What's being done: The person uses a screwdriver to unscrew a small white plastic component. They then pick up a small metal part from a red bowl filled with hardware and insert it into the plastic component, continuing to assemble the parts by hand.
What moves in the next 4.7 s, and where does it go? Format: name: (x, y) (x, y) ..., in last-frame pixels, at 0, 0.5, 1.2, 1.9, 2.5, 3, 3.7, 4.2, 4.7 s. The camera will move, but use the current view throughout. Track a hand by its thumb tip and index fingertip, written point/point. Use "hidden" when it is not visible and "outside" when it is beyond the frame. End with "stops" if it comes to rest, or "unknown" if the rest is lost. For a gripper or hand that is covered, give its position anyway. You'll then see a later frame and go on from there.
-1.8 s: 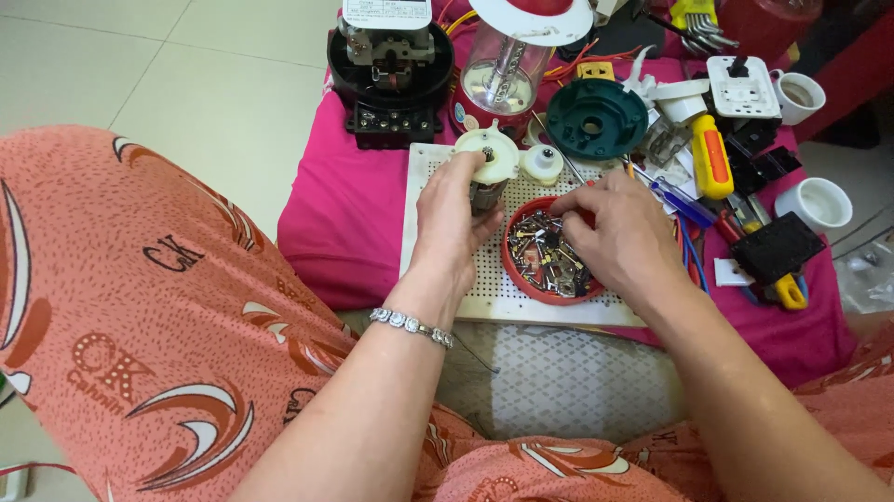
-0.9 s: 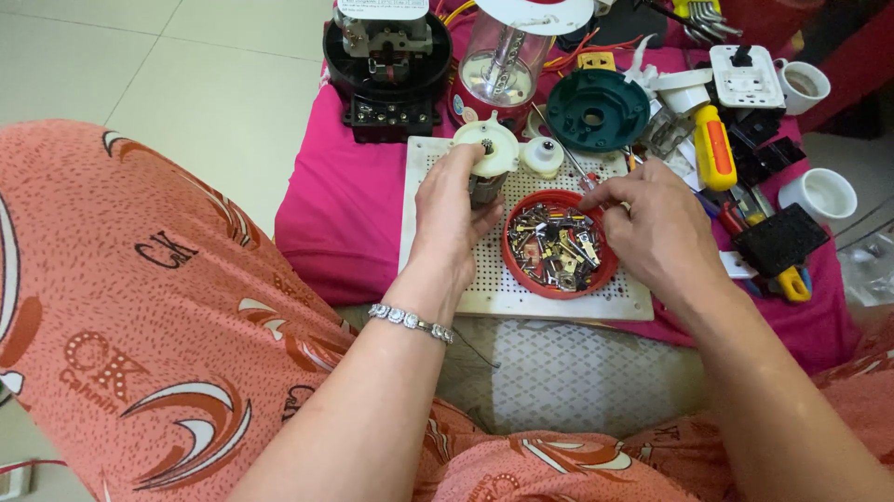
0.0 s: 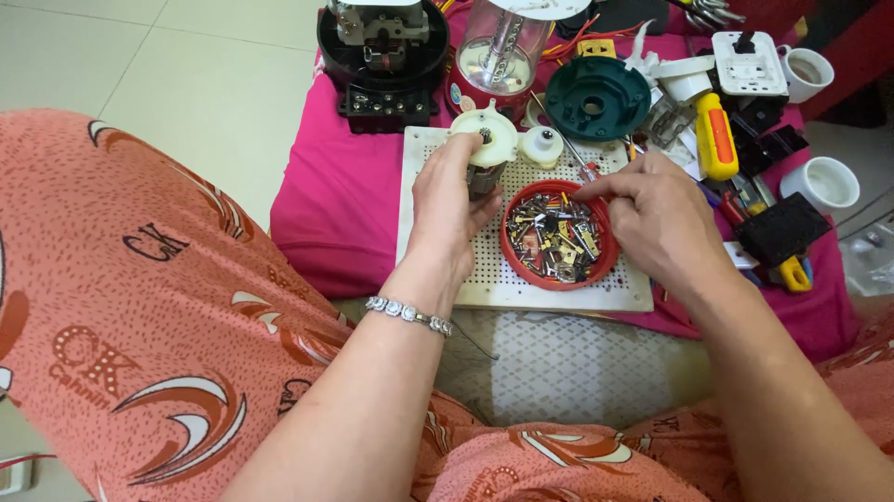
right hand: (631, 204)/(583, 200) (616, 205)/(569, 204) (615, 195)/(568, 198) (592, 204)/(551, 213) (591, 209)/(551, 211) (594, 204)/(555, 213) (578, 209)/(525, 212) (579, 215)/(532, 226) (592, 206)/(550, 222)

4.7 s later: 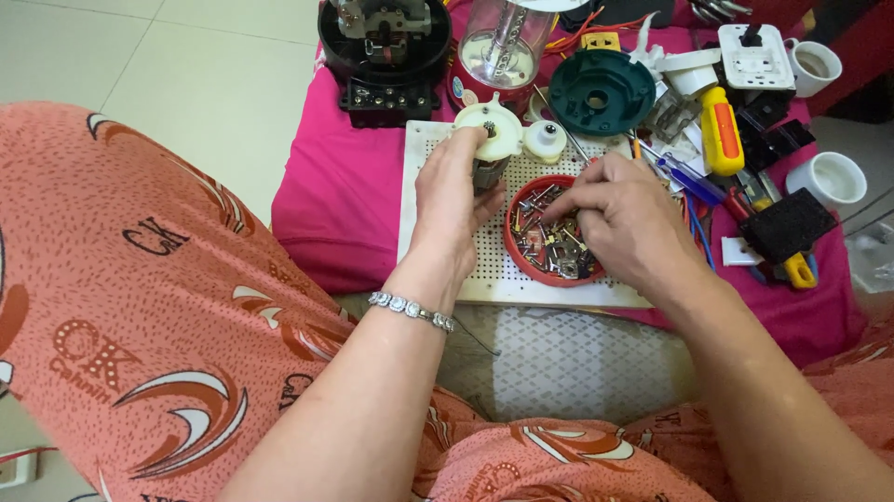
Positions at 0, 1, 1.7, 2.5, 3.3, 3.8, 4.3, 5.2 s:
right hand: (593, 203)/(550, 219) (599, 211)/(564, 213) (587, 219)/(547, 229) (574, 221)/(541, 232) (565, 222)/(523, 230) (567, 219)/(525, 223) (555, 219)/(525, 215) (589, 189)/(579, 182)

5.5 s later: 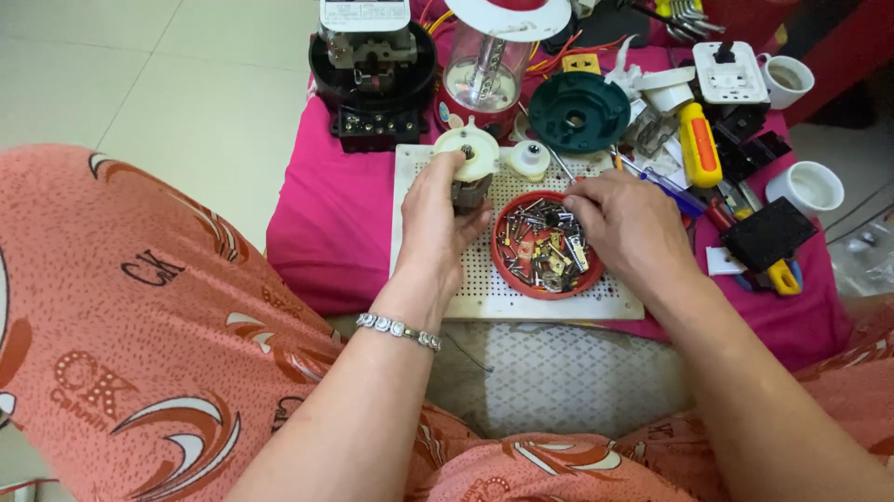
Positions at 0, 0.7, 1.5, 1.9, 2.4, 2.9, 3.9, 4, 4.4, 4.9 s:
right hand: (578, 199)/(564, 200) (594, 199)/(583, 196) (581, 196)/(570, 188) (593, 259)/(567, 256) (575, 278)/(547, 273) (622, 256)/(576, 269) (619, 264)/(567, 268) (632, 242)/(591, 258) (612, 243)/(561, 239) (629, 242)/(580, 252)

